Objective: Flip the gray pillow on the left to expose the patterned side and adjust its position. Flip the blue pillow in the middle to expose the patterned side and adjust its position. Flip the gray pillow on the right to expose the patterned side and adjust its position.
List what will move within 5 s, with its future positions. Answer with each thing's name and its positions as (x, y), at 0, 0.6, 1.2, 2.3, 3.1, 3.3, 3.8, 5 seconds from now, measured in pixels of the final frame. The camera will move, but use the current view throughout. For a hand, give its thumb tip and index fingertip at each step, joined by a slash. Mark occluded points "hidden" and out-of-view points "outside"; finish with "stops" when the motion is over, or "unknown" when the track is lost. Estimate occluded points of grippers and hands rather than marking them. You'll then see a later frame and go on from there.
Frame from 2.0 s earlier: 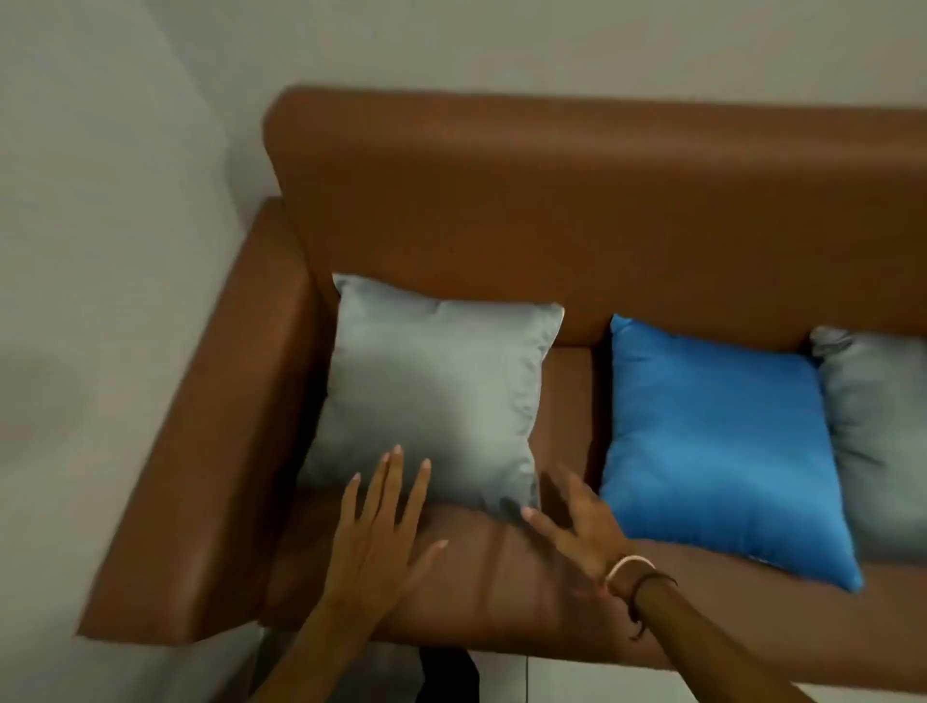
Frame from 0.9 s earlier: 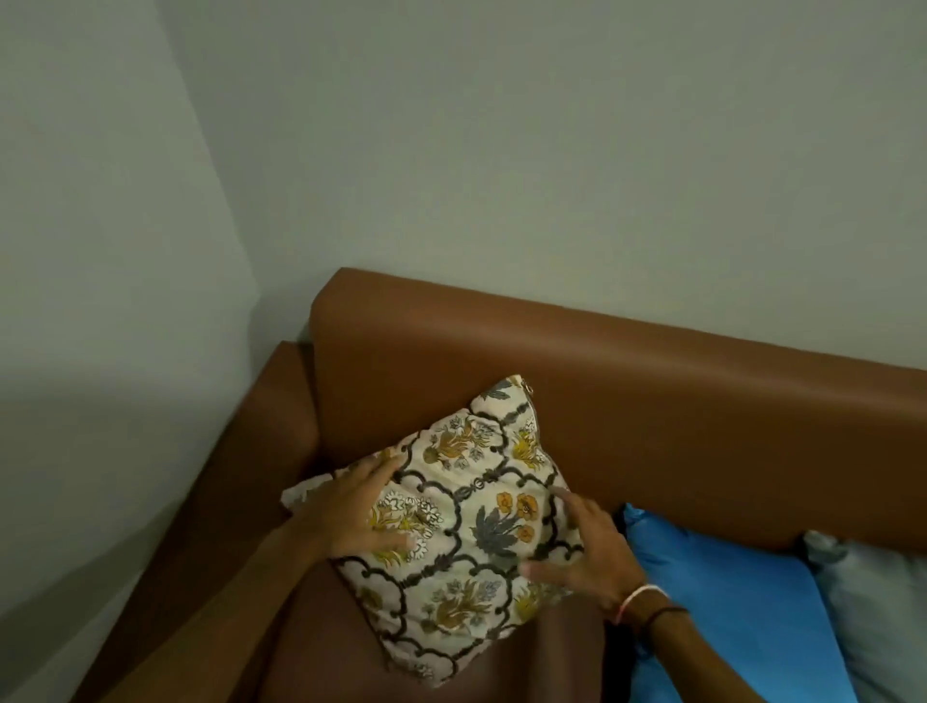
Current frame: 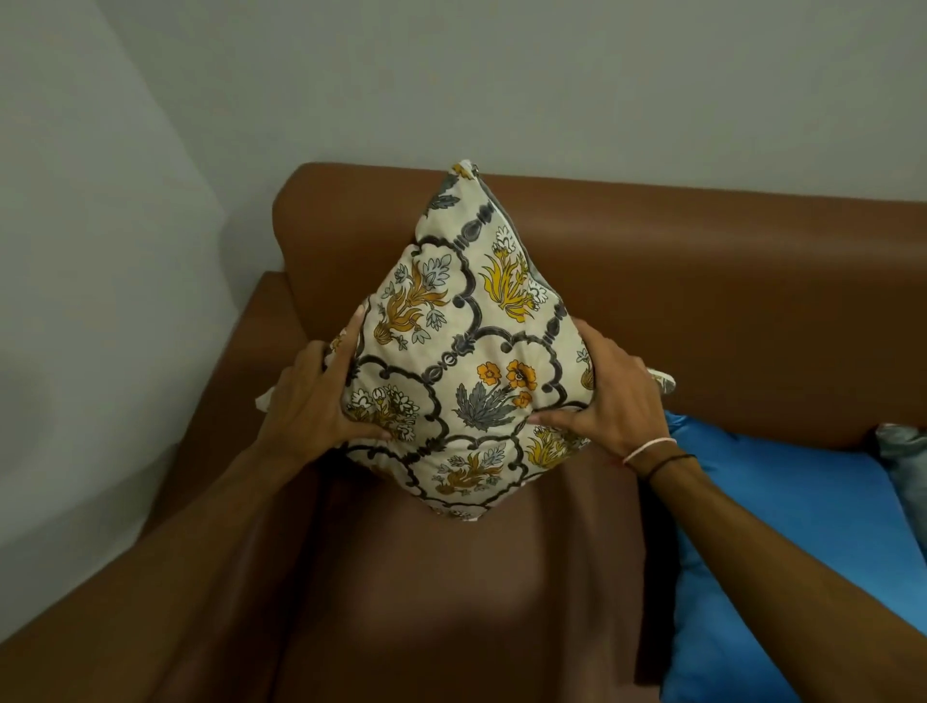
gray and cream floral pillow: (461, 362) (446, 383) stops
blue fan-patterned pillow: (794, 558) (794, 558) (869, 535) (760, 638) (791, 413) (786, 409) (814, 415) (897, 415)
gray and cream floral pillow: (908, 478) (908, 478) (908, 478) (908, 478) (908, 478) (908, 478) (908, 478) outside
left hand: (397, 440)/(350, 311) (601, 594)/(574, 499) outside/(899, 547) (681, 687)/(671, 556) (707, 459)/(705, 375) (696, 463)/(696, 383) (757, 534)/(722, 397) outside
right hand: (524, 419)/(568, 322) (688, 526)/(728, 445) outside (883, 673)/(849, 543) (881, 475)/(915, 383) (875, 470)/(906, 380) (889, 501)/(901, 395) outside

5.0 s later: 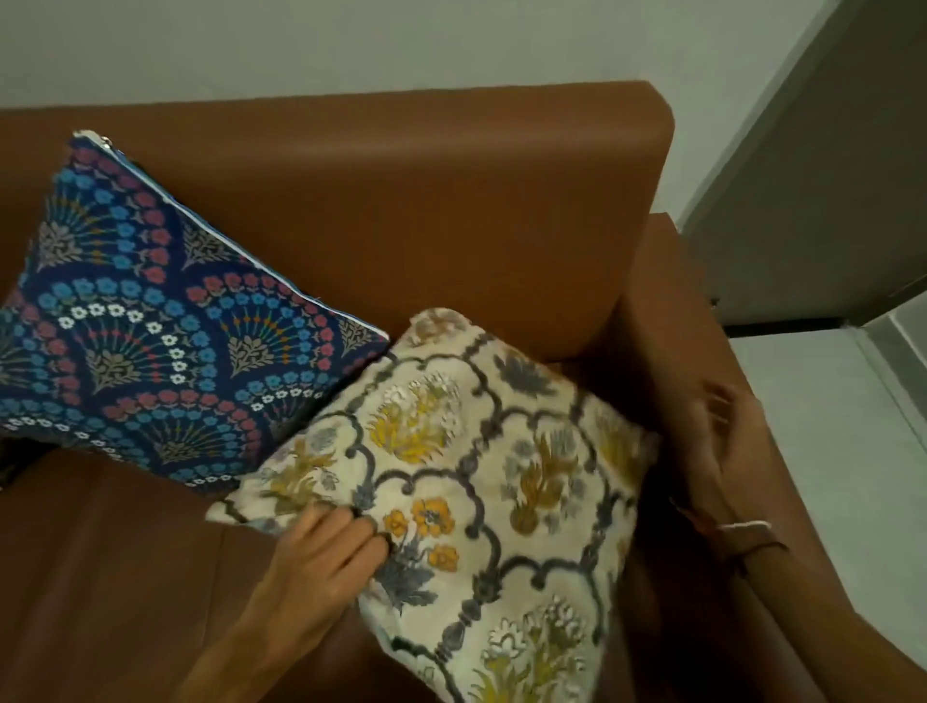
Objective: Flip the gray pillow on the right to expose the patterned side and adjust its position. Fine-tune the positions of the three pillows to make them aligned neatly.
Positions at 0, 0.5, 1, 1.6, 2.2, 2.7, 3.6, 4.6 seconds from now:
blue fan-patterned pillow: (159, 326) (159, 326) (159, 326) (159, 326) (159, 326) (117, 336) (136, 344) (114, 318)
gray and cream floral pillow: (471, 500) (448, 522) (484, 457) (525, 298) (534, 293) (546, 295) (549, 297) (535, 335)
left hand: (380, 540)/(375, 545) (321, 580)/(312, 453) (361, 507)/(346, 388) (376, 362)/(409, 274) (359, 400)/(360, 277) (300, 403)/(300, 333) (133, 450)/(107, 349) (69, 400)/(6, 285)
right hand: (697, 398)/(705, 383) (564, 589)/(566, 442) (582, 505)/(604, 394) (627, 383)/(654, 272) (511, 391)/(535, 296) (430, 359)/(417, 283) (383, 373)/(396, 290) (219, 370)/(263, 261)

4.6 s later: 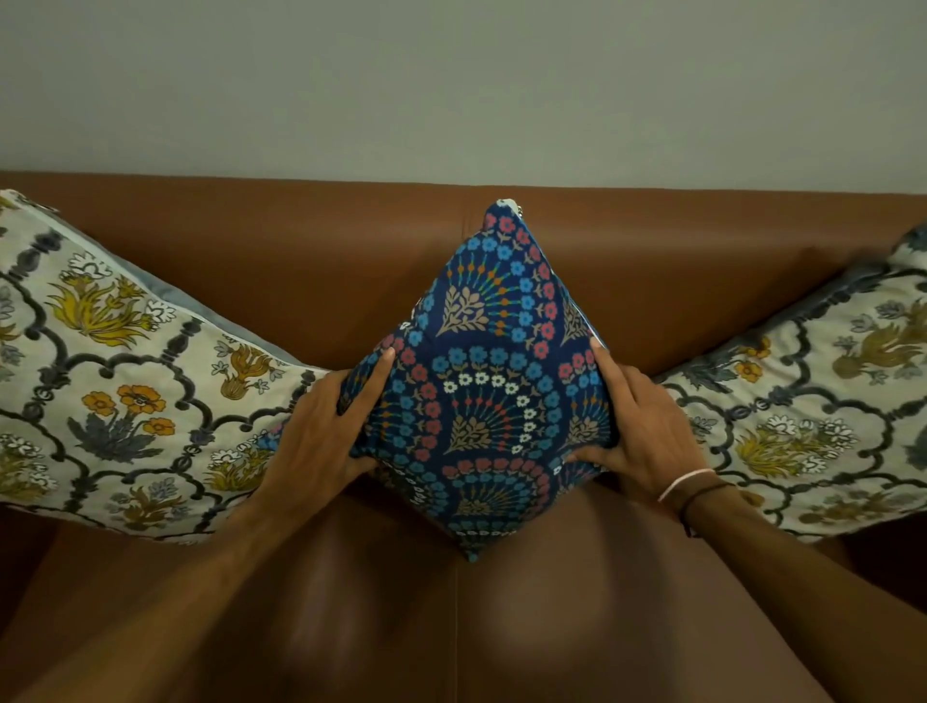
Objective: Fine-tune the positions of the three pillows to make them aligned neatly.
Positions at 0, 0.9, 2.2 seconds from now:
gray and cream floral pillow: (123, 391) (107, 399) (159, 396)
blue fan-patterned pillow: (485, 394) (489, 420) (413, 385)
left hand: (385, 463)/(380, 352) (280, 493)/(235, 382) (30, 458)/outside
right hand: (563, 451)/(597, 343) (495, 457)/(514, 330) (188, 456)/(180, 325)

